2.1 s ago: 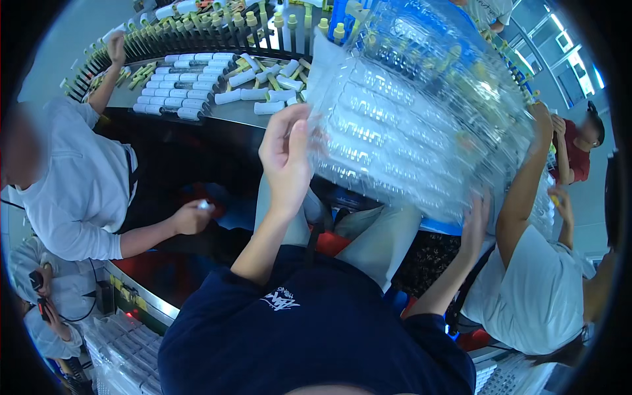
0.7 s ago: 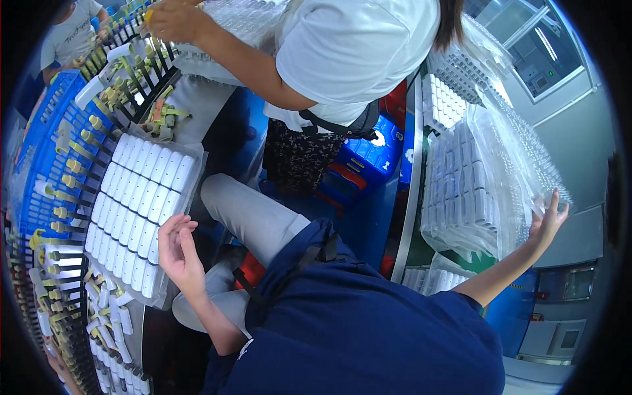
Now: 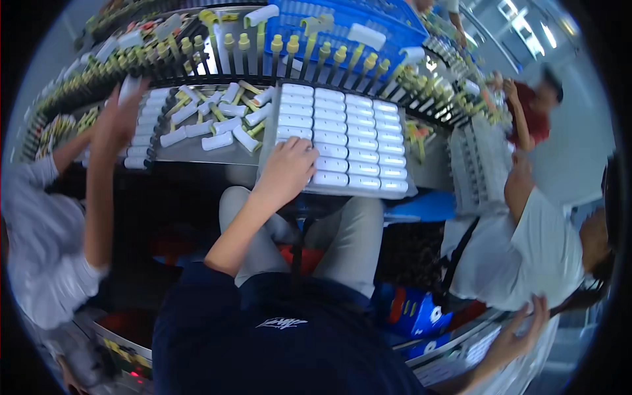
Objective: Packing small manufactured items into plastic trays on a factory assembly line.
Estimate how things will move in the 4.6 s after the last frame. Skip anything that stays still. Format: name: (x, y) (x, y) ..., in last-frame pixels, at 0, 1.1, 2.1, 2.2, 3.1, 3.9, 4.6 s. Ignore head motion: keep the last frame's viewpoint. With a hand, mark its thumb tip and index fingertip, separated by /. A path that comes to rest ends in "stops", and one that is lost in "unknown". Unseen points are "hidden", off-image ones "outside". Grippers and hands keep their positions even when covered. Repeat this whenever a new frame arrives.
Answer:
white plastic shell: (394, 185) (374, 162) (397, 172) (401, 170) (373, 85) (358, 107) (333, 95)
left hand: (313, 171)/(314, 158) (367, 67)/(357, 54) (362, 51)/(355, 37) (349, 41)/(341, 31) (341, 123)/(335, 109) (341, 115)/(338, 107) (335, 117)/(328, 107)
right hand: (529, 309)/(537, 298) (374, 169)/(376, 155) (403, 174)/(402, 161) (404, 174)/(399, 161) (372, 73)/(370, 70) (367, 99)/(360, 101) (327, 99)/(336, 83)

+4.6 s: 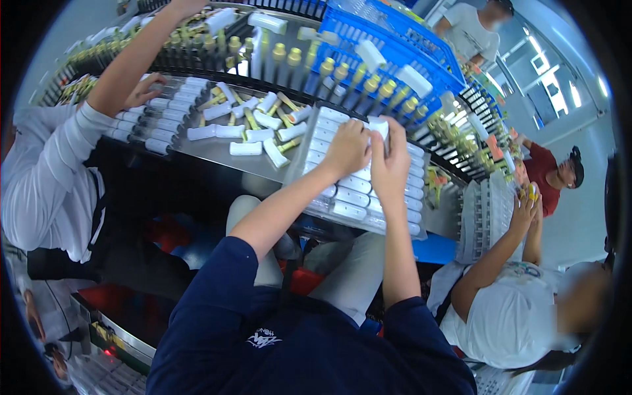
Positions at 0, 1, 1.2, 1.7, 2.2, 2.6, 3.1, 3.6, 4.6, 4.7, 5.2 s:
white plastic shell: (378, 131) (369, 48) (343, 38) (287, 25) hidden hidden hidden hidden hidden hidden hidden
white plastic shell: hidden hidden hidden hidden (330, 31) (292, 28) (235, 17) hidden hidden hidden hidden
white plastic shell: hidden hidden hidden hidden hidden (386, 207) (386, 209) (412, 160) (334, 24) (318, 27) (247, 23)
left hand: (371, 150)/(366, 139) (377, 147)/(374, 135) (378, 148)/(375, 134) (384, 137)/(385, 119) (326, 37)/(334, 24) (297, 34)/(292, 17) (266, 36)/(259, 23) (349, 221)/(353, 210) (354, 216)/(360, 204) (357, 216)/(363, 204) (343, 167)/(344, 156)
right hand: (374, 135)/(384, 121) (362, 54)/(364, 49) (336, 44)/(334, 37) (277, 44)/(287, 12) (425, 189)/(430, 166) (435, 225)/(435, 213) (393, 221)/(393, 209) (416, 172)/(417, 165) (336, 25)/(343, 19) (319, 30)/(321, 21) (231, 44)/(242, 19)

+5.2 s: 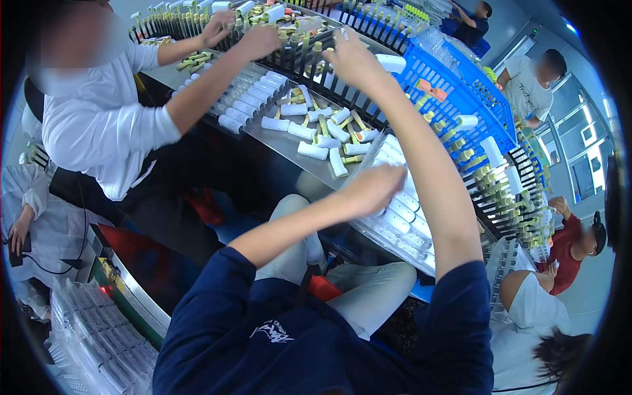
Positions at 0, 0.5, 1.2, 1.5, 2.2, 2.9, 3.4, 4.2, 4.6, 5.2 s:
white plastic shell: hidden (382, 204) (386, 209) (383, 207) (404, 74) (381, 54) hidden hidden hidden hidden
white plastic shell: hidden hidden (390, 220) (394, 219) (427, 89) hidden hidden hidden hidden hidden
white plastic shell: hidden hidden hidden hidden hidden (383, 198) (400, 149) (354, 44) (311, 21) (311, 21)
white plastic shell: hidden hidden hidden hidden hidden (401, 210) (408, 199) (376, 55) (345, 35) (316, 38)
left hand: (394, 191)/(398, 182) (395, 80)/(406, 62) (364, 209)/(371, 201) (365, 206)/(371, 197) (393, 85)/(407, 69) (376, 201)/(381, 196) (389, 156)/(399, 146) (349, 49)/(362, 45) (340, 44)/(336, 34) (295, 49)/(288, 46)
right hand: (323, 53)/(336, 33) (411, 252)/(410, 230) (395, 229)/(397, 217) (397, 227)/(400, 215) (424, 106)/(433, 83) (404, 211)/(404, 202) (413, 209)/(416, 195) (381, 64)/(381, 49) (349, 41)/(346, 28) (318, 48)/(322, 27)

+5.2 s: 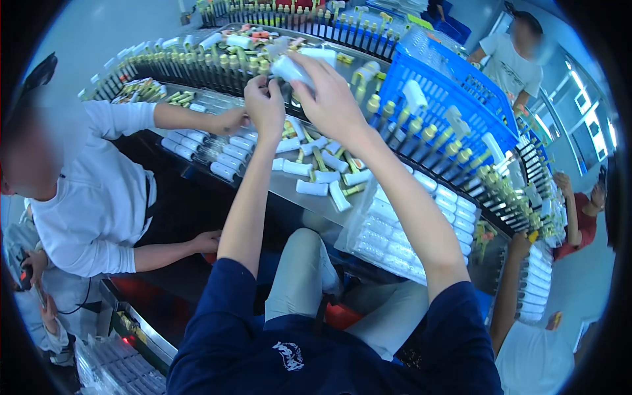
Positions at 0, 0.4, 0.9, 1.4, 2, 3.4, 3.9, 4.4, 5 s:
white plastic shell: (291, 71) (438, 96) (376, 71) hidden hidden hidden hidden hidden hidden
white plastic shell: hidden hidden hidden hidden (395, 203) (337, 56) hidden hidden hidden
white plastic shell: hidden hidden hidden hidden (434, 225) (382, 76) (386, 83) hidden hidden
white plastic shell: hidden hidden hidden hidden hidden hidden (386, 197) (462, 144) (415, 115)
white plastic shell: hidden hidden hidden hidden hidden hidden (413, 213) (449, 206) (487, 153)
left hand: (273, 80)/(266, 78) (419, 233)/(419, 224) (408, 234)/(407, 228) (406, 235)/(405, 230) (385, 216)/(395, 206) (353, 87)/(365, 62) (380, 201)/(390, 191) (453, 150)/(468, 140) (412, 105)/(425, 105)
right hand: (296, 82)/(296, 57) (440, 102)/(442, 83) (388, 67)/(372, 63) (332, 65)/(303, 48) (432, 233)/(429, 222) (385, 93)/(393, 71) (408, 226)/(409, 214) (444, 215)/(449, 200) (488, 158)/(493, 146)

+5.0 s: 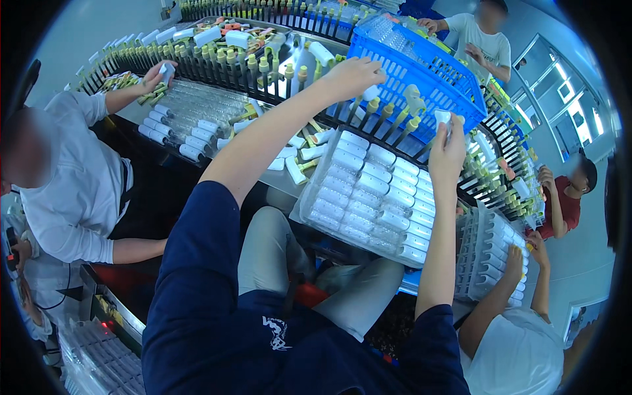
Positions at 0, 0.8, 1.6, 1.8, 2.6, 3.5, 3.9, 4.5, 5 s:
white plastic shell: (370, 91) (311, 136) (317, 329) (319, 315) (296, 39) (251, 39) hidden hidden hidden
white plastic shell: (442, 120) (412, 110) (299, 47) (299, 47) hidden hidden hidden hidden hidden
white plastic shell: hidden hidden hidden hidden (377, 191) (384, 168) (452, 125) (434, 109) (419, 97)
white plastic shell: hidden hidden hidden hidden hidden (348, 157) (353, 157) (401, 72) (383, 62)
left hand: (366, 81)/(379, 81) (295, 120)/(295, 127) (306, 325)/(325, 317) (309, 320)/(323, 310) (289, 43)/(297, 31) (345, 159)/(347, 154) (343, 160)/(350, 152) (398, 83)/(390, 74) (382, 68)/(374, 65)
right hand: (443, 125)/(450, 115) (414, 115)/(422, 104) (300, 79)/(305, 55) (334, 107)/(338, 88) (371, 190)/(372, 182) (382, 174)/(386, 162) (454, 115)/(459, 120) (377, 125)/(383, 103) (419, 211)/(418, 202)

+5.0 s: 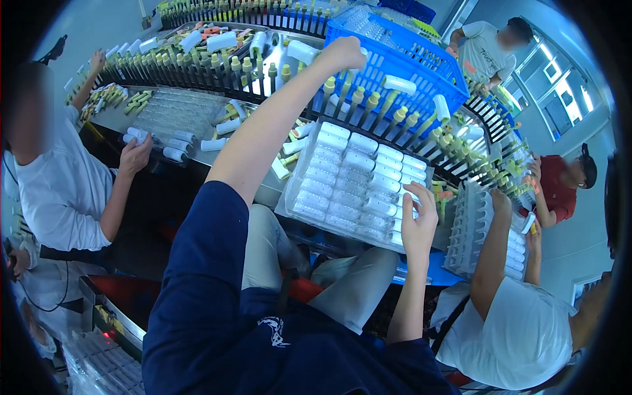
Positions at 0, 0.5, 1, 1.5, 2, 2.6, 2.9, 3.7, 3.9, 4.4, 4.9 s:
white plastic shell: (361, 53) (305, 47) hidden hidden hidden hidden hidden hidden hidden hidden hidden
white plastic shell: (380, 207) (378, 204) (405, 175) (400, 81) (350, 59) hidden hidden hidden hidden hidden hidden
white plastic shell: hidden hidden hidden (370, 166) (374, 147) (331, 46) (300, 41) hidden hidden hidden hidden
white plastic shell: hidden hidden hidden hidden hidden hidden hidden (342, 138) (355, 117) (350, 52) hidden
white plastic shell: hidden hidden hidden hidden hidden hidden (388, 183) (388, 173) (403, 173) (425, 171) (407, 122)
left hand: (361, 59)/(353, 57) (302, 65)/(299, 40) (364, 190)/(369, 182) (362, 170)/(364, 162) (369, 137)/(370, 125) (330, 51)/(324, 49) (295, 57)/(293, 39) (335, 144)/(339, 135) (350, 122)/(347, 112) (348, 52)/(343, 51) (294, 40)/(295, 37)
right hand: (406, 196)/(405, 187) (382, 210)/(384, 201) (411, 183)/(414, 175) (403, 80)/(409, 78) (339, 77)/(343, 54) (397, 183)/(403, 167) (403, 197)/(408, 187) (387, 184)/(387, 174) (403, 181)/(406, 172) (430, 177)/(433, 167) (411, 122)/(413, 115)

